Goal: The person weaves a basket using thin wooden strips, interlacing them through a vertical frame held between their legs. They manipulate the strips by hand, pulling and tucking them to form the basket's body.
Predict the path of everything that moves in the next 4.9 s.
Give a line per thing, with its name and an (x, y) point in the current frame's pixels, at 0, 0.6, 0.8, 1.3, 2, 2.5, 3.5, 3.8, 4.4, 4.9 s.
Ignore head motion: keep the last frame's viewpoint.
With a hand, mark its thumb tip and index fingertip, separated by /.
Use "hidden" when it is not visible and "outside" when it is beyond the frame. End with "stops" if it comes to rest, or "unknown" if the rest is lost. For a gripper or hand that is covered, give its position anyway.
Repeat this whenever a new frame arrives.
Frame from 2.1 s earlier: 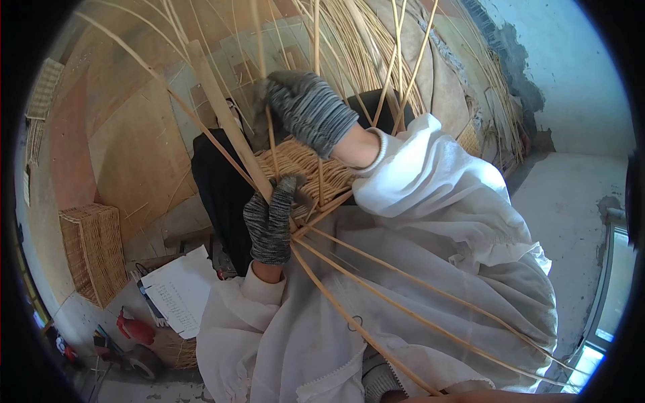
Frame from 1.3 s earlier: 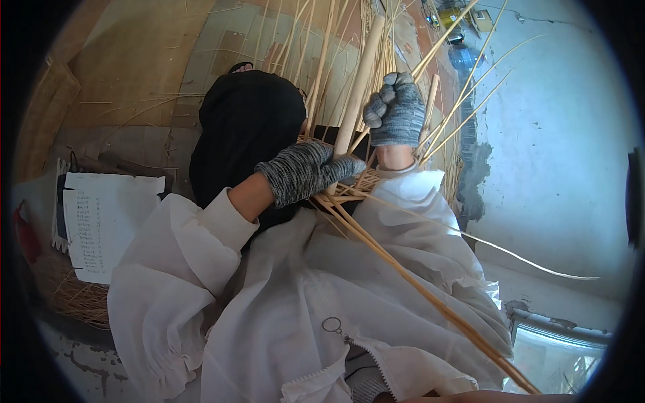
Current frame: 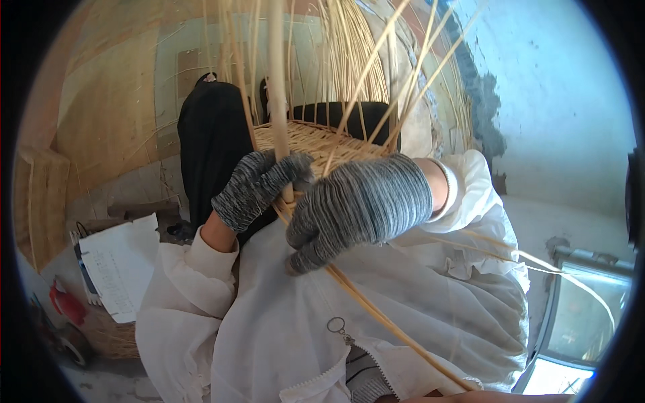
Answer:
partly woven wicker basket with upright stakes: (317, 149) (314, 153) (316, 153) (307, 151) (326, 152) (303, 144) (312, 149) (308, 151) (306, 151) (301, 149)
thin willow weaving strips: (348, 284) (404, 257) (420, 223) (421, 200) (464, 168) (441, 168) (411, 197) (402, 190) (339, 123) (333, 107)
left hand: (301, 159)/(305, 165) (301, 169)/(300, 164) (302, 206)/(294, 181) (289, 186)/(281, 173) (303, 176)/(295, 173) (293, 183)/(286, 175) (277, 251)/(273, 201) (303, 235)/(293, 202) (295, 203)/(287, 187) (295, 194)/(280, 181)
right hand: (325, 246)/(299, 268) (369, 236)/(342, 235) (378, 225)/(364, 213) (334, 99)/(335, 57) (351, 120)/(360, 111) (312, 171)/(305, 159) (329, 204)/(313, 186) (330, 211)/(318, 189) (340, 102)/(344, 51) (323, 74)/(316, 84)

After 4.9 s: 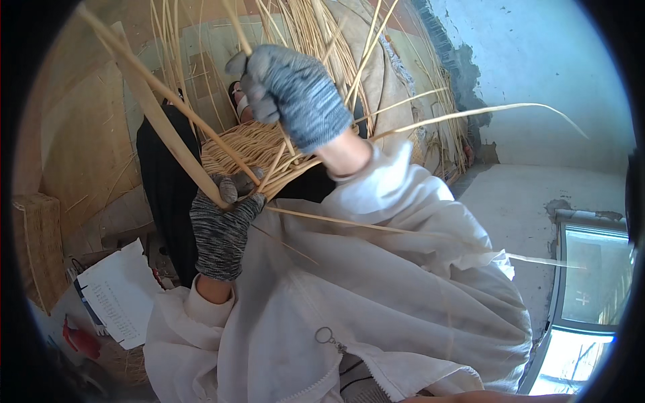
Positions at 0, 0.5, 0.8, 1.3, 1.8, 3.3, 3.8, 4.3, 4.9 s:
partly woven wicker basket with upright stakes: (257, 151) (259, 153) (240, 168) (272, 178) (250, 141) (265, 130) (252, 138) (262, 138) (239, 141)
thin willow weaving strips: (272, 101) (276, 132) (283, 134) (423, 199) (406, 158) (391, 159) (389, 162) (387, 195) (281, 104)
left hand: (258, 198)/(240, 188) (253, 193)/(231, 182) (243, 192)/(224, 186) (210, 239)/(210, 226) (192, 171)/(193, 172) (270, 85)/(262, 80) (238, 194)/(224, 172) (257, 165)/(253, 159) (271, 168)/(260, 164)
right hand: (255, 68)/(250, 80) (289, 155)/(284, 148) (281, 169)/(276, 154) (295, 235)/(282, 211) (265, 197)/(259, 170) (245, 198)/(243, 174) (245, 203)/(241, 182) (341, 200)/(325, 198) (274, 104)/(263, 54)

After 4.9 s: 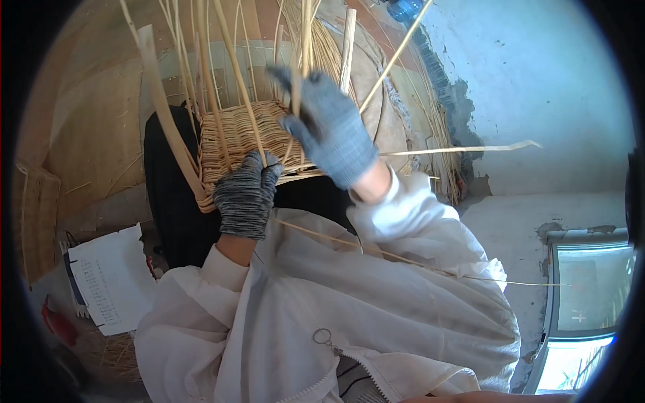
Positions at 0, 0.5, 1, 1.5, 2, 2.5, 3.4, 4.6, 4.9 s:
partly woven wicker basket with upright stakes: (252, 141) (258, 142) (248, 142) (264, 146) (252, 136) (263, 144) (272, 145) (254, 147) (249, 146)
thin willow weaving strips: (296, 106) (390, 128) (411, 161) (395, 156) (327, 51) (433, 168) (422, 191) (436, 169) (429, 172)
left hand: (277, 168)/(267, 164) (276, 167)/(264, 160) (302, 136)/(282, 143) (288, 133)/(279, 103) (295, 146)/(280, 122) (328, 165)/(319, 138) (240, 98)/(227, 64) (309, 157)/(311, 121) (312, 164)/(313, 123)
right hand: (290, 106)/(287, 64) (305, 177)/(312, 142) (295, 172)/(299, 159) (356, 160)/(338, 167) (293, 80)/(312, 36) (307, 133)/(315, 119) (322, 152)/(325, 137) (311, 103)/(317, 116) (311, 115)/(315, 121)

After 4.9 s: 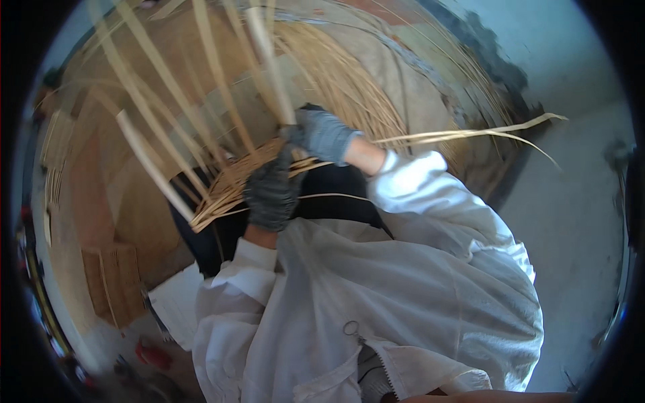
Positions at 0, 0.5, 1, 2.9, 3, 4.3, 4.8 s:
partly woven wicker basket with upright stakes: (242, 179) (221, 198) (262, 191) (240, 200) (239, 200) (257, 191) (253, 194)
thin willow weaving strips: (433, 136) (398, 181) (288, 311) (193, 163) (194, 163) (275, 290) (237, 150)
left hand: (304, 172)/(286, 139) (283, 184)/(279, 178) (211, 211)/(226, 210) (227, 211)/(230, 200) (225, 211)/(228, 200) (226, 217)/(230, 210) (241, 235)/(231, 229)
right hand: (283, 132)/(297, 133) (333, 195)/(324, 172) (304, 193)/(299, 181) (181, 171)/(186, 167) (181, 160)/(187, 163) (262, 271)/(237, 266) (228, 178)/(221, 155)

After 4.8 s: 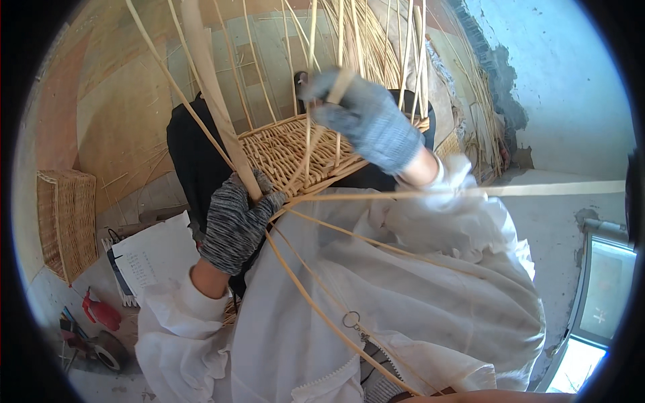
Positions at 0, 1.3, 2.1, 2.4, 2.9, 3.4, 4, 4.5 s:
partly woven wicker basket with upright stakes: (307, 151) (315, 150) (323, 145) (320, 146) (320, 147) (312, 145) (310, 149) (326, 154)
thin willow weaving strips: (338, 96) (254, 74) (452, 133) (432, 178) (387, 178) (376, 97) (378, 117) (444, 146)
left hand: (278, 198)/(265, 187) (272, 172)/(265, 163) (272, 180)/(263, 172) (257, 227)/(261, 186) (278, 222)/(263, 203) (285, 198)/(261, 203) (274, 204)/(260, 201) (259, 204)/(252, 193)
right hand: (311, 125)/(305, 92) (245, 90)/(237, 101) (313, 175)/(308, 160) (308, 193)/(302, 173) (338, 192)/(334, 173) (344, 110)/(347, 82) (369, 160)/(372, 110) (326, 204)/(324, 176)

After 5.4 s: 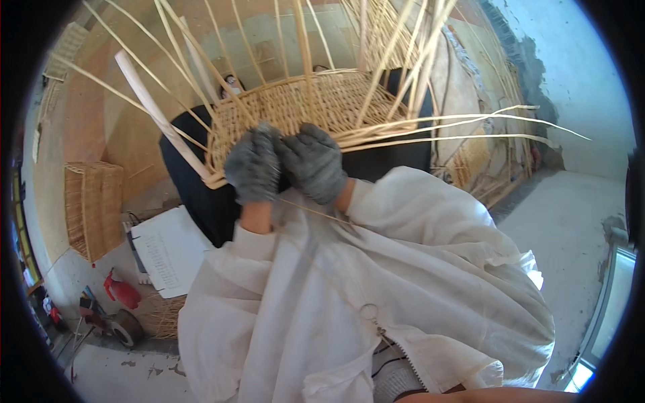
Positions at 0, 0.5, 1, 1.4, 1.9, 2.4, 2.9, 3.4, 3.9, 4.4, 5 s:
partly woven wicker basket with upright stakes: (302, 116) (316, 117) (301, 121) (311, 126) (301, 120) (308, 110) (321, 114) (321, 107) (312, 110) (284, 120) (304, 117)
thin willow weaving strips: (433, 126) (447, 165) outside (461, 97) (473, 125) (459, 120) (465, 112) (452, 168) (465, 66) (475, 108) (471, 125)
left hand: (265, 127)/(264, 134) (273, 123)/(267, 123) (285, 128)/(271, 123) (291, 173)/(267, 122) (272, 154)/(271, 130) (271, 160)/(270, 136) (309, 123)/(312, 115) (316, 142)/(307, 124) (306, 116)/(288, 107) (332, 79)/(323, 90) (330, 133)/(327, 120)
right hand: (288, 165)/(280, 140) (375, 167)/(361, 159) (262, 59)/outside (331, 155)/(341, 117) (319, 153)/(326, 127) (300, 126)/(315, 130) (376, 115)/(353, 122) (404, 152)/(400, 149) (349, 127)/(369, 70) (331, 129)/(343, 107) (399, 116)/(396, 111)

